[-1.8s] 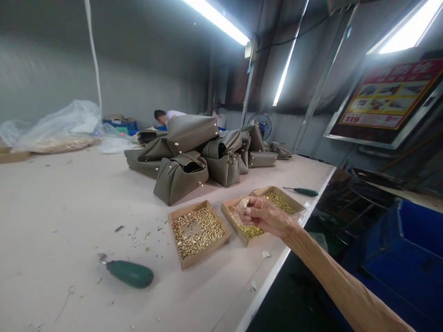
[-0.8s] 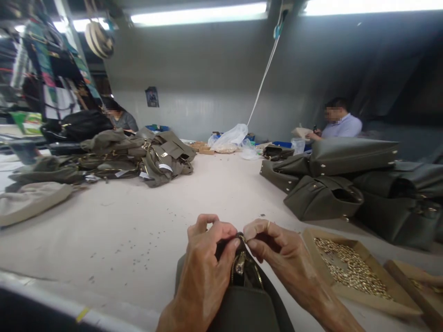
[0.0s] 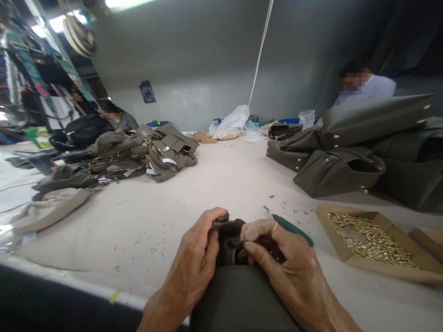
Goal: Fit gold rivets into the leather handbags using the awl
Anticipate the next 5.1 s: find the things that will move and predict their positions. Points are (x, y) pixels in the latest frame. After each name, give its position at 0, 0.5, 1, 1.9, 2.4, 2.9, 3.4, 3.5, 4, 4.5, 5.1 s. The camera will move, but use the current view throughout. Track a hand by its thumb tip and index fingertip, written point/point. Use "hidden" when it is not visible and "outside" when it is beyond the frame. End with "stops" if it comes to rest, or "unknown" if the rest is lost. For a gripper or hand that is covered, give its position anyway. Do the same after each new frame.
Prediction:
olive leather handbag: (239, 293) (235, 295) (246, 285) (242, 271) (241, 275) (248, 280) (260, 285) (261, 287) (251, 280) (240, 283) (234, 302)
green-handled awl: (291, 228) (291, 228) (291, 228) (291, 228) (291, 228) (291, 228) (291, 228) (291, 228) (286, 223) (263, 243) (246, 253)
gold rivet post: (243, 242) (233, 245) (246, 236) hidden hidden hidden hidden hidden hidden hidden hidden
left hand: (214, 230)/(227, 215) (217, 230)/(233, 214) (241, 207)/(245, 211) (244, 207)/(236, 227) (246, 209)/(247, 224) (249, 211)/(251, 217) (252, 218)/(249, 212) (249, 222)/(242, 209) (227, 215)/(221, 212) (211, 222)/(207, 219) (209, 221)/(205, 219)
right hand: (248, 240)/(249, 247) (239, 246)/(239, 252) (250, 238)/(249, 239) (250, 226)/(245, 231) (248, 225)/(246, 233) (252, 227)/(256, 230) (252, 226)/(259, 222) (254, 226)/(257, 220) (293, 232)/(286, 224) (271, 243)/(257, 227) (260, 260)/(239, 242)

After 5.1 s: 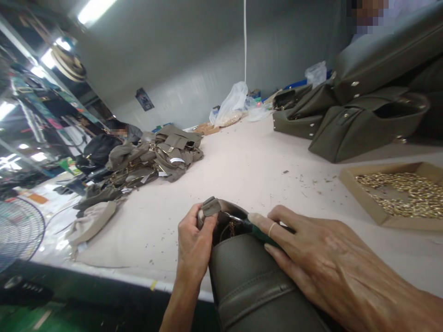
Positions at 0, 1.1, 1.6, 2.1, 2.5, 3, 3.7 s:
olive leather handbag: (255, 281) (253, 280) (248, 289) (242, 291) (244, 284) (241, 281) (246, 292)
green-handled awl: (259, 233) (262, 230) (245, 237) (256, 241) (257, 233) (241, 230) (238, 215)
left hand: (216, 208)/(215, 208) (215, 210)/(212, 208) (217, 213)/(215, 211) (214, 208)/(205, 205) (218, 204)/(215, 207) (211, 209)/(206, 206) (211, 209)/(216, 215)
right hand: (275, 238)/(250, 223) (259, 233)/(245, 222) (254, 248)/(232, 220) (246, 226)/(237, 213) (251, 234)/(233, 218) (249, 236)/(226, 216) (247, 230)/(227, 216)

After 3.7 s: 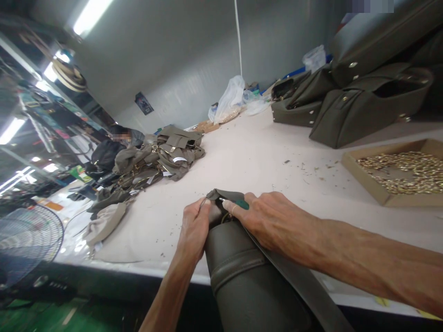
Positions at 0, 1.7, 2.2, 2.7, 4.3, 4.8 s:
olive leather handbag: (251, 275) hidden hidden (243, 266) (221, 207) (202, 211)
green-handled awl: (239, 204) (230, 215) (237, 223) (238, 218) hidden hidden
right hand: (249, 218)/(229, 206) (242, 225)/(224, 206) (243, 228)/(225, 207) (246, 223)/(225, 212) unknown

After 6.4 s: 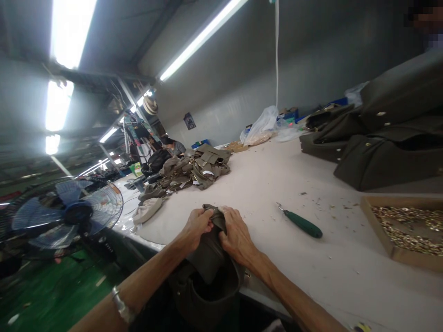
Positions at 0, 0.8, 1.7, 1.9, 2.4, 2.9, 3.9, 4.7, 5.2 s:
olive leather handbag: (210, 272) (252, 256) hidden hidden (229, 241) (220, 250) (221, 257) (223, 256) (221, 260)
gold rivet cap: hidden hidden hidden hidden (261, 212) (248, 217) (243, 218) (249, 217) (250, 215)
left hand: (219, 208)/(214, 218) (249, 208)/(252, 212) unknown
right hand: (226, 233)/(219, 211) (247, 241)/(255, 214) outside outside (266, 213)/(266, 216) (249, 215)/(253, 222) (242, 217)/(249, 218) (250, 217)/(258, 219) (252, 216)/(259, 220)

